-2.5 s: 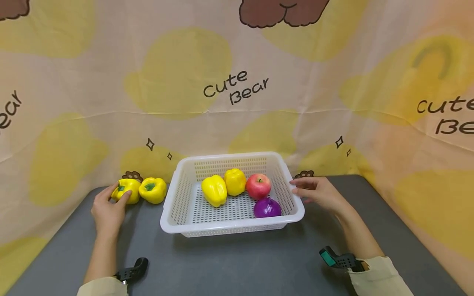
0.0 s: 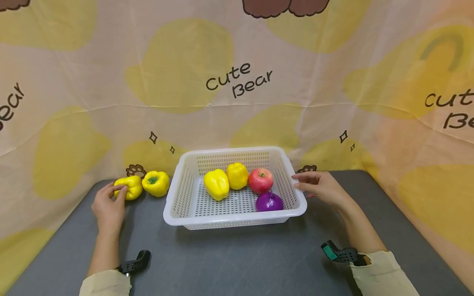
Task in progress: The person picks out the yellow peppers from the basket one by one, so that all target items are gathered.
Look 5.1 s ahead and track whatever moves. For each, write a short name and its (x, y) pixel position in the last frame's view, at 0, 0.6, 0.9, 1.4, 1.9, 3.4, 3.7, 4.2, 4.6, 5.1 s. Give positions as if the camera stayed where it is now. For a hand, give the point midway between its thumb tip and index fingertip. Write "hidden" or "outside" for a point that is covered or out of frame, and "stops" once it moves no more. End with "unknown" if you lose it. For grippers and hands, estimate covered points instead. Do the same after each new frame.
left hand: (119, 187) (121, 192) (121, 194) (112, 187) (108, 184) (123, 179) (122, 180) (118, 177) (116, 172) (130, 166)

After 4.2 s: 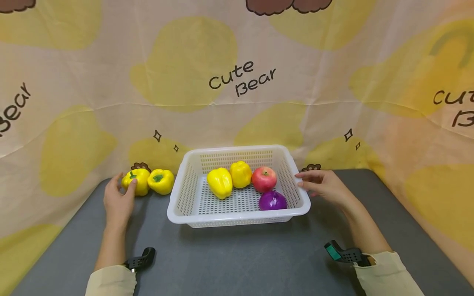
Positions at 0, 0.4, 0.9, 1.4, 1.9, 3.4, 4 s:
left hand: (123, 176) (121, 171) (134, 165) (158, 159) (190, 153) (219, 154) (221, 172)

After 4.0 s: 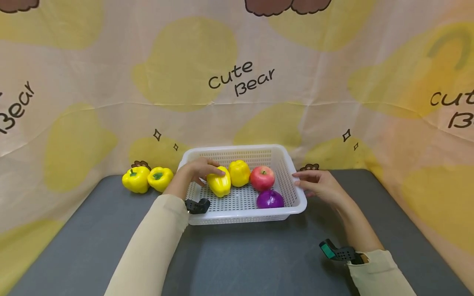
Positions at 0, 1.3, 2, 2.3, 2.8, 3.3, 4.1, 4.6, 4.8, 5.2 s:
yellow bell pepper: (219, 181) (222, 166) (218, 157) (216, 156) (206, 160) (176, 167) (113, 182) (120, 182) (121, 182) (126, 183)
left hand: (220, 170) (224, 158) (221, 149) (219, 146) (207, 152) (178, 159) (111, 175) (119, 175) (121, 174) (127, 176)

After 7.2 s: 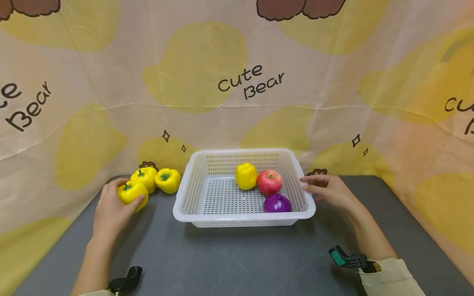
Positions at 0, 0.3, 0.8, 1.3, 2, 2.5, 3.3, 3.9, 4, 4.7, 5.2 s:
left hand: (130, 189) (130, 191) (125, 194) (126, 193) (125, 189) (130, 168) (216, 159) (244, 165) (246, 166) (247, 163) (251, 168)

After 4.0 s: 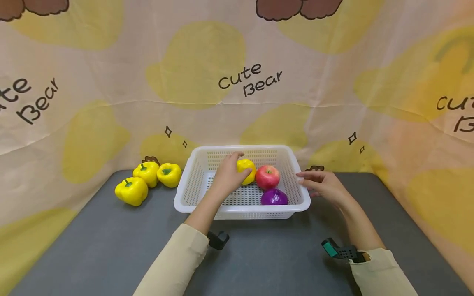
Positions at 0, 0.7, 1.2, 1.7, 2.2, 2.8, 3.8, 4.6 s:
yellow bell pepper: (246, 172) (246, 171) (246, 172) (245, 173) (244, 176) (247, 174) (255, 167) (255, 175)
left hand: (244, 161) (245, 159) (249, 164) (246, 166) (245, 169) (245, 167) (253, 161) (256, 170)

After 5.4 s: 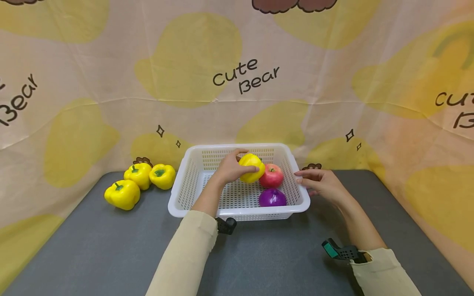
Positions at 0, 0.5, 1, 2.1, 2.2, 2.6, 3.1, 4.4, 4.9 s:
yellow bell pepper: (251, 168) (252, 165) (246, 161) (246, 157) (248, 156) (250, 152) (245, 152) (175, 166) (139, 170)
left hand: (251, 161) (251, 160) (245, 155) (246, 151) (247, 149) (250, 145) (246, 146) (174, 164) (136, 168)

